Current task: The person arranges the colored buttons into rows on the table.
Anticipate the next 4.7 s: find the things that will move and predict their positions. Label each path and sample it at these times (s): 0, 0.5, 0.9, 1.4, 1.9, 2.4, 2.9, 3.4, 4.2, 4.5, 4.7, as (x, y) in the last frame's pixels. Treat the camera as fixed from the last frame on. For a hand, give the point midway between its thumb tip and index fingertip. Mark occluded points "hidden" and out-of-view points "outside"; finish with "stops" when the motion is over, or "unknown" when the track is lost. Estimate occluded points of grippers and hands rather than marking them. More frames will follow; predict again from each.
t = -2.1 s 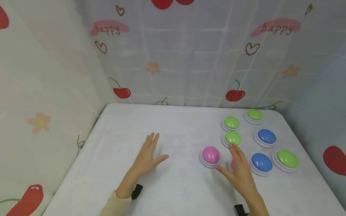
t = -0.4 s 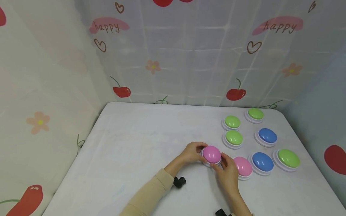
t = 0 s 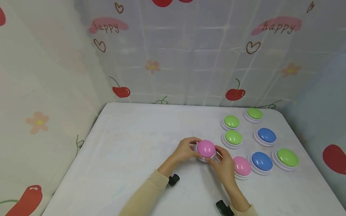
magenta-pink button: (206, 150) (180, 132) (161, 125) (147, 123) (146, 125) stops
left hand: (204, 149) (178, 132) (159, 125) (146, 123) (144, 124) (144, 125) (142, 122) (168, 131) (233, 159) (236, 162) (237, 165)
right hand: (212, 152) (186, 134) (167, 125) (155, 121) (153, 123) (153, 124) (158, 125) (184, 153) (258, 171) (249, 171) (248, 171)

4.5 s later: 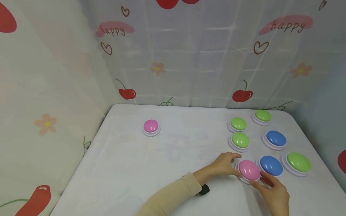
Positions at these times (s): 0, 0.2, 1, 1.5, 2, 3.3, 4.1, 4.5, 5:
light pink button: (249, 171) (249, 171) (248, 171) (246, 169) (229, 145) (173, 126) stops
left hand: (243, 166) (244, 168) (246, 168) (243, 166) (226, 144) (171, 126) (170, 128) (169, 128) (188, 125)
right hand: (258, 176) (257, 176) (256, 176) (255, 174) (237, 148) (179, 126) (178, 127) (178, 127) (199, 127)

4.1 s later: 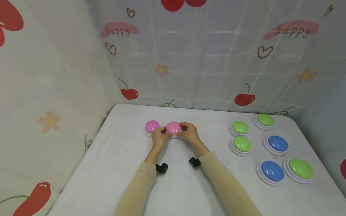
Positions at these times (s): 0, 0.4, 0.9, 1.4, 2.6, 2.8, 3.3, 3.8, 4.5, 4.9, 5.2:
green button: (242, 145) (242, 145) (242, 145) (242, 145) (239, 145) (236, 144) (220, 132) (200, 126) (196, 129) stops
left hand: (171, 130) (170, 130) (190, 127) (223, 135) (235, 144) (233, 142) (217, 132) (197, 127) (193, 131) stops
right hand: (179, 129) (179, 129) (201, 129) (246, 139) (244, 148) (242, 146) (226, 133) (205, 127) (200, 130) stops

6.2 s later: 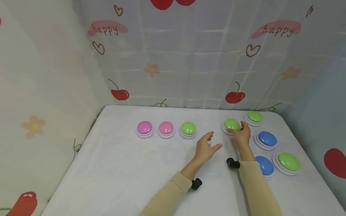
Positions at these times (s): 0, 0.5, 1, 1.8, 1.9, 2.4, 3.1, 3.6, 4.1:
green button: (231, 126) (231, 125) (225, 130) (211, 130) stops
left hand: (219, 138) (217, 139) (214, 134) (209, 132) (208, 133) (209, 134) (225, 164) (231, 191) (232, 195)
right hand: (237, 125) (236, 126) (230, 130) (216, 131) (215, 131) (216, 131) (266, 155) (272, 166) (268, 166)

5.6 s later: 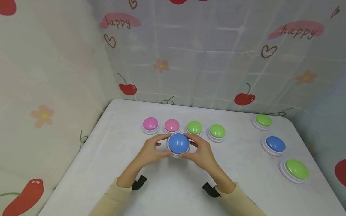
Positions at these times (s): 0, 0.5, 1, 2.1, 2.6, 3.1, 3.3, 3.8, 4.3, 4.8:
blue button: (178, 144) (155, 145) (145, 144) stops
green button: (295, 170) (295, 170) (295, 170) (295, 170) (295, 170) (295, 170) (295, 170) (295, 170) (299, 169) (290, 163)
left hand: (174, 144) (152, 145) (142, 143) (141, 144) (142, 141) (193, 159) (210, 163) (225, 168) (224, 168) (221, 163)
right hand: (182, 145) (159, 145) (149, 144) (149, 144) (168, 147) (247, 151) (284, 154) (306, 170) (302, 170) (293, 161)

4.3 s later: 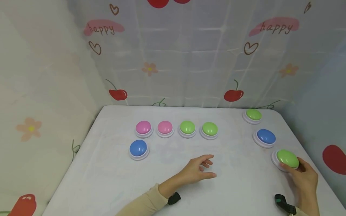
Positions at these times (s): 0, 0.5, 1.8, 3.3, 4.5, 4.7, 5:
green button: (287, 160) (277, 155) (171, 145) (163, 148) stops
left hand: (216, 165) (213, 160) (170, 144) (161, 149) (198, 154) (207, 157) (216, 162)
right hand: (292, 160) (283, 153) (176, 144) (167, 147) (228, 137) (252, 132) (272, 132)

